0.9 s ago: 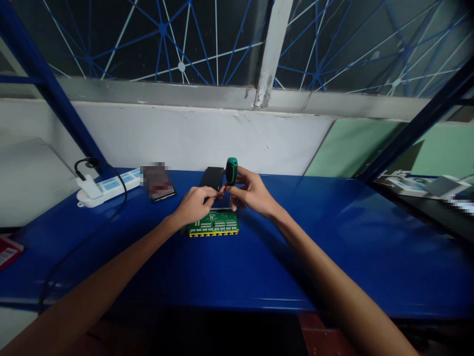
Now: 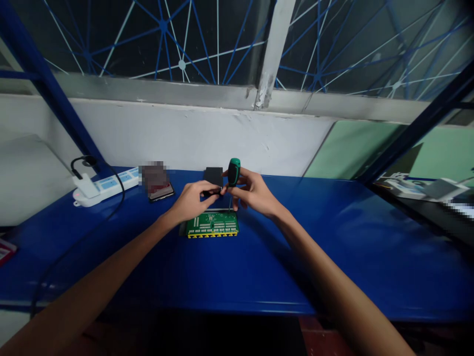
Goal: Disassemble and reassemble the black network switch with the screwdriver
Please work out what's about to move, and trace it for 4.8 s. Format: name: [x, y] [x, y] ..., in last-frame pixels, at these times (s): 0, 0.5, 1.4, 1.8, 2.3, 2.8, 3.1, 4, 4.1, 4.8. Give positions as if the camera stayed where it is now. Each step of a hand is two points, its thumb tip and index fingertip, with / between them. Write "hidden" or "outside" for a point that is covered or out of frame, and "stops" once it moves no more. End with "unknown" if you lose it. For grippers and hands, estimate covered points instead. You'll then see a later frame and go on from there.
left hand: [219, 196]/[223, 191] [229, 207]/[233, 210] [230, 207]/[233, 211] [230, 207]/[234, 210] [230, 207]/[234, 211] [230, 205]/[233, 209] [230, 205]/[233, 210] [230, 205]/[233, 206] [230, 206]/[234, 206] [228, 207]/[230, 207]
right hand: [228, 192]/[223, 180] [227, 194]/[222, 186] [220, 191]/[219, 190] [222, 192]/[220, 188] [220, 191]/[221, 190] [220, 188]/[221, 191] [219, 189]/[221, 192] [220, 191]/[222, 193] [222, 189]/[224, 191] [227, 178]/[229, 184]

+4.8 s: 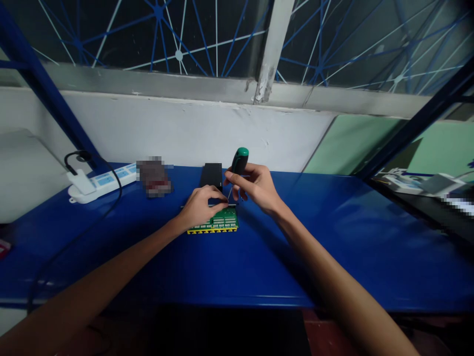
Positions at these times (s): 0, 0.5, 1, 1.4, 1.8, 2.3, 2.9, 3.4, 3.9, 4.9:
green and black screwdriver: [236, 172] [238, 169] [229, 174] [219, 184] [218, 185] [214, 186] stops
left hand: [228, 203]/[229, 203] [213, 195]/[217, 192] [217, 208]/[221, 204] [214, 217]/[216, 216] [214, 217]/[216, 216] [213, 219]/[216, 218] [214, 219]/[216, 217] [214, 221]/[211, 217] [213, 220]/[204, 218] [215, 219]/[212, 218]
right hand: [226, 173]/[228, 179] [230, 166]/[233, 177] [219, 175]/[227, 187] [206, 190]/[218, 198] [206, 190]/[220, 199] [203, 199]/[209, 201] [203, 203]/[209, 206] [203, 206]/[203, 201] [202, 206]/[208, 208] [203, 204]/[206, 202]

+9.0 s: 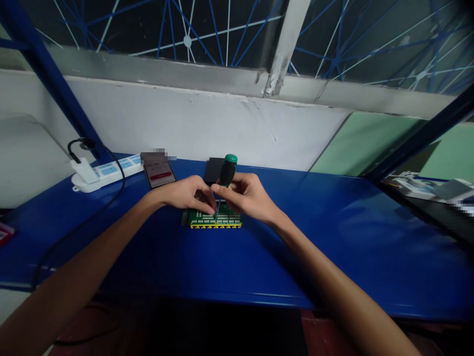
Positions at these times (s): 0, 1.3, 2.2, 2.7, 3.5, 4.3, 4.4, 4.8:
green and black screwdriver: [225, 180] [221, 183] [227, 179] [229, 176] [247, 163] [246, 164] [244, 165] [251, 162]
network switch base with green circuit board: [213, 215] [213, 215] [213, 215] [213, 215] [213, 215] [213, 215] [214, 215] [228, 224]
left hand: [214, 214]/[214, 213] [218, 218]/[212, 212] [213, 220]/[215, 216] [214, 219]/[216, 218] [213, 191]/[217, 189] [202, 203]/[204, 202] [204, 205]/[205, 203] [216, 213]/[217, 211]
right hand: [213, 191]/[218, 195] [208, 196]/[215, 201] [213, 185]/[226, 195] [214, 182]/[227, 194] [232, 162]/[240, 180] [231, 166]/[239, 173] [230, 169]/[238, 174] [235, 163]/[241, 169]

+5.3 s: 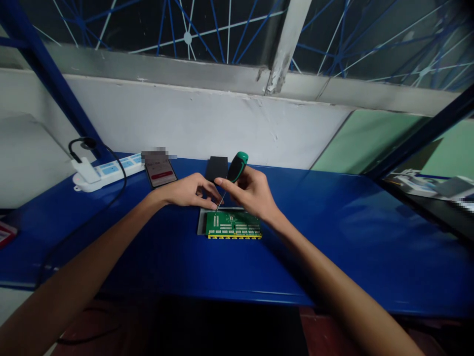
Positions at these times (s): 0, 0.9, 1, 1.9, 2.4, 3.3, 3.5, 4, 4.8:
green and black screwdriver: [233, 175] [230, 176] [230, 176] [219, 176] stops
right hand: [218, 180]/[231, 186] [215, 183]/[228, 187] [215, 184]/[229, 187] [210, 189]/[214, 194] [210, 189]/[212, 191] [208, 194]/[212, 194] stops

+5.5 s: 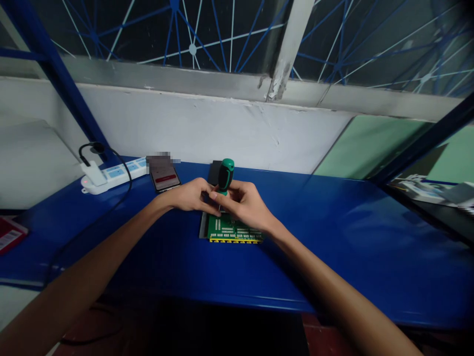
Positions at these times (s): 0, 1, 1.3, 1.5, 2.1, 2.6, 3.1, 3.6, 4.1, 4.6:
green and black screwdriver: [224, 182] [236, 182] [235, 182] [235, 183] [221, 180] [222, 180] [223, 182] [225, 181] stops
left hand: [219, 215]/[213, 213] [224, 215]/[227, 215] [223, 215]/[226, 214] [223, 215]/[226, 214] [220, 216]/[218, 214] [220, 214]/[212, 213] [219, 216]/[215, 212] [219, 214]/[218, 212] stops
right hand: [210, 197]/[213, 199] [217, 187]/[233, 204] [217, 187]/[231, 204] [217, 186]/[230, 203] [211, 195]/[215, 198] [210, 196]/[212, 196] [211, 196]/[211, 196] [213, 194]/[214, 197] [213, 194]/[217, 198] [213, 195]/[220, 198]

